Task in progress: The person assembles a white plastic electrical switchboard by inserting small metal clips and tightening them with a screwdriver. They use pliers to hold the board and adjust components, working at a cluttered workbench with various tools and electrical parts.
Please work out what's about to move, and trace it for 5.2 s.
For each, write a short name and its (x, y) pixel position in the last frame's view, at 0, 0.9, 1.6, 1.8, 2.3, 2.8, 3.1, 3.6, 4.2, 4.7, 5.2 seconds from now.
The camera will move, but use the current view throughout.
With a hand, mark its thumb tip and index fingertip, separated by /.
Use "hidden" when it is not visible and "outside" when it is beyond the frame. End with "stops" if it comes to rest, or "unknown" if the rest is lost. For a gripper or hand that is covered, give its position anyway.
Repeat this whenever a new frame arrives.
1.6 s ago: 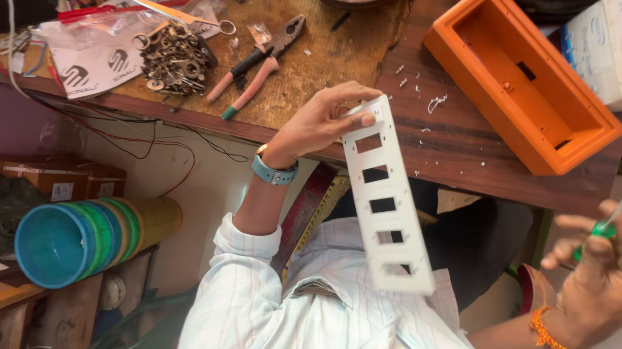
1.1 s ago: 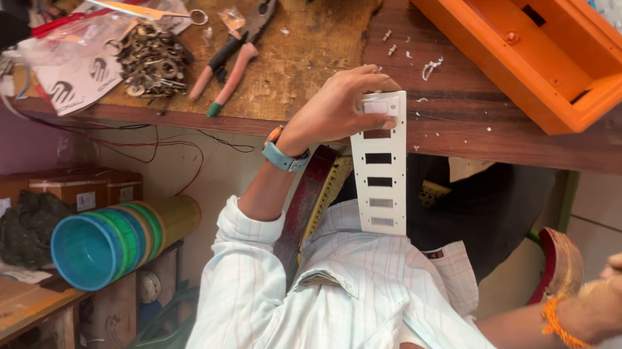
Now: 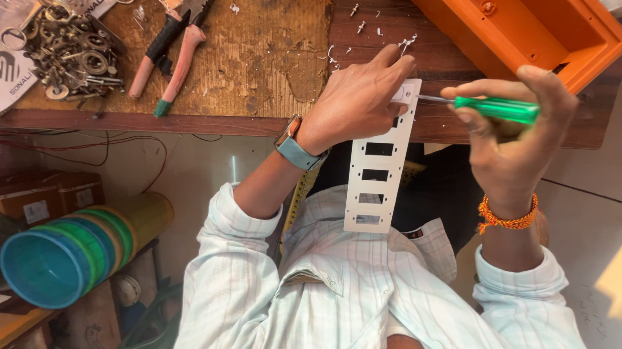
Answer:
white plastic switchboard plate: (379, 160) (392, 161) (388, 161) (389, 159) (389, 162) (391, 163) (391, 165) (396, 171) (402, 162) (410, 159) (409, 159)
green-handled screwdriver: (481, 107) (453, 95) (447, 101) (442, 101) (445, 94) (438, 93) (435, 104) (455, 93) (482, 77) (464, 73) (449, 70)
left hand: (398, 108)/(404, 69) (401, 101)/(404, 79) (390, 104)/(400, 80) (388, 103)/(399, 79) (391, 101)/(398, 75) (393, 102)/(400, 70) (387, 105)/(395, 71) (405, 111)/(435, 76) (408, 90)/(415, 55) (406, 85)/(410, 54) (413, 83)/(402, 57)
right hand: (459, 107)/(525, 78) (426, 99)/(448, 71) (429, 109)/(459, 75) (438, 112)/(448, 85) (430, 110)/(444, 67) (420, 113)/(429, 70) (425, 117)/(432, 88) (452, 125)/(444, 98) (452, 105)/(472, 53) (428, 112)/(425, 65) (430, 99)/(433, 53)

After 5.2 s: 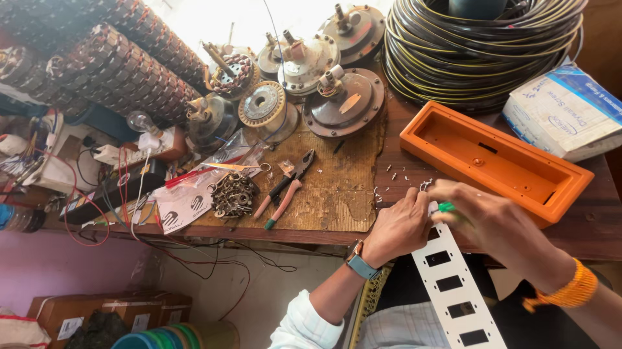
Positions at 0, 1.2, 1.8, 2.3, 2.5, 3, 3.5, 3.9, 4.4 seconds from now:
white plastic switchboard plate: (450, 285) (440, 282) (327, 235) (338, 226) (347, 234) (332, 215) (330, 231) stops
green-handled screwdriver: (444, 207) (460, 217) (408, 191) (412, 185) (439, 193) (429, 197) (437, 202) (445, 199) (450, 202)
left hand: (434, 221)/(423, 205) (435, 232)/(427, 213) (349, 182)/(350, 166) (373, 167)/(370, 153) (375, 183)/(373, 176) (384, 196)/(384, 183) (377, 163)/(383, 155) (354, 161)/(353, 157) (213, 209)/(207, 207)
right hand: (440, 226)/(430, 198) (448, 224)/(458, 197) (402, 192)/(397, 186) (399, 186)/(399, 180) (408, 185)/(403, 183) (414, 189)/(407, 184) (414, 195)/(421, 192) (427, 200)/(429, 194) unknown

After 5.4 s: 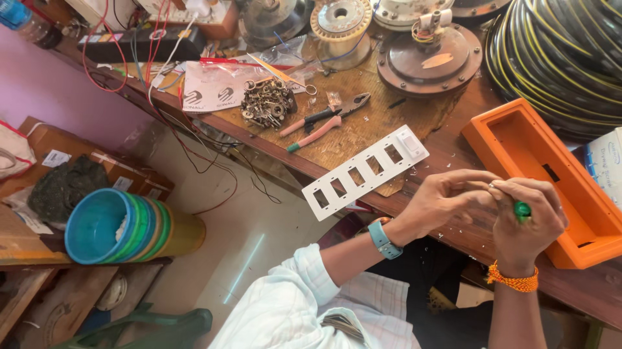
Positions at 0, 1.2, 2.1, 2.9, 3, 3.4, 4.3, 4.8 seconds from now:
green-handled screwdriver: (522, 210) (510, 203) (491, 222) (522, 219) (524, 219) (526, 217) (517, 216) (513, 219)
left hand: (484, 197)/(494, 179) (480, 171)/(473, 174) (399, 136)/(440, 120) (468, 186)/(481, 177) (476, 204)/(486, 186) (487, 194)/(494, 186) (463, 206)/(465, 198) (463, 203)/(468, 195)
right hand: (489, 183)/(499, 186) (484, 180)/(490, 177) (459, 198)/(465, 195) (490, 195)/(495, 197) (492, 194)/(495, 196) (497, 194)/(493, 196) (484, 197)/(489, 183) (486, 197)/(486, 187)

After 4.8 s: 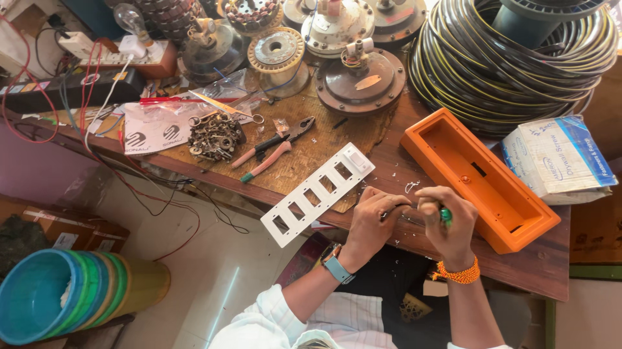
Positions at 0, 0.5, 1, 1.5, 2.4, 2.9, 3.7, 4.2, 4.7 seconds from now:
green-handled screwdriver: (445, 215) (436, 204) (419, 210) (427, 205) (449, 194) (441, 195) (410, 204) (423, 204) (437, 194)
small metal screw: hidden hidden hidden (401, 193) (428, 175) (421, 177) (389, 194) (398, 191) (415, 178)
left hand: (405, 208)/(407, 200) (396, 199)/(381, 165) (398, 197)/(380, 158) (397, 177)/(399, 149) (384, 180)/(400, 157) (379, 183)/(395, 157) (367, 176)/(384, 152) (381, 181)/(385, 153) (395, 197)/(382, 162)
right hand: (420, 200)/(419, 191) (419, 197)/(425, 174) (397, 205)/(401, 194) (405, 197)/(410, 189) (426, 178)/(432, 180) (418, 182)/(423, 183) (399, 196)/(405, 192) (404, 193)/(409, 190) (417, 183)/(421, 180)

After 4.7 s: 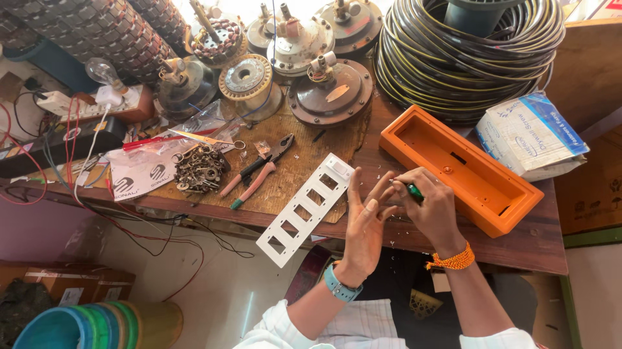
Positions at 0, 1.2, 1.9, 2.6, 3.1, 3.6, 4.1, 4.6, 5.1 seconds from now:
white plastic switchboard plate: (306, 209) (306, 209) (306, 209) (306, 209) (306, 209) (313, 215) (321, 217) (315, 223) (324, 223)
green-handled screwdriver: (415, 192) (404, 202) (412, 199) (413, 201) (422, 209) (413, 205) (396, 199) (377, 202) (392, 200)
small metal screw: (392, 180) hidden hidden hidden hidden (387, 194) (371, 188) hidden hidden
left hand: (374, 202)/(359, 169) (379, 185)/(382, 200) (383, 190)/(389, 199) (385, 190)/(391, 197) (357, 190)/(355, 200) (336, 182)/(328, 187) (358, 199)/(347, 200) (359, 202)/(351, 203) (367, 207)/(357, 207)
right hand: (394, 185)/(398, 181) (385, 198)/(388, 190) (390, 195)/(393, 187) (394, 195)/(397, 188) (400, 195)/(405, 194) (388, 192)/(397, 191) (372, 187)/(377, 184) (363, 198)/(370, 191) (364, 198)/(370, 172)

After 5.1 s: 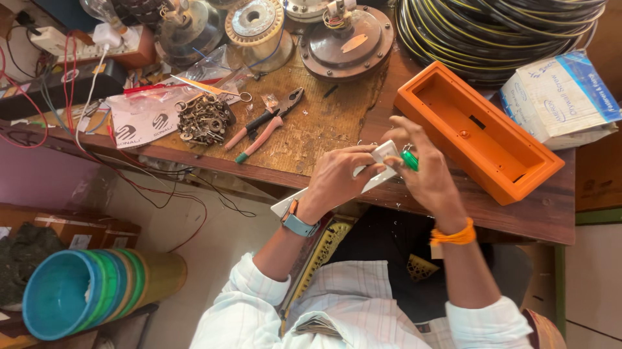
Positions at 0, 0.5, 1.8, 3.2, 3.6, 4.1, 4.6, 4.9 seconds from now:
white plastic switchboard plate: (335, 182) (332, 190) (345, 171) (379, 195) (398, 207) (398, 203) (391, 209) (395, 209)
green-handled screwdriver: (410, 161) (408, 165) (423, 153) (429, 182) (434, 159) hidden hidden hidden
left hand: (382, 168)/(371, 167) (380, 170)/(377, 168) (355, 122)/(341, 122) (388, 118)/(391, 96) (396, 146)/(396, 126) (397, 145)/(403, 146) (393, 148)/(400, 144) (395, 152)/(401, 145)
right hand: (380, 158)/(389, 130) (388, 167)/(384, 162) (399, 147)/(396, 154) (420, 151)/(402, 138) (416, 151)/(405, 155) (423, 145)/(404, 165) (418, 154)/(401, 167) (425, 154)/(405, 169)

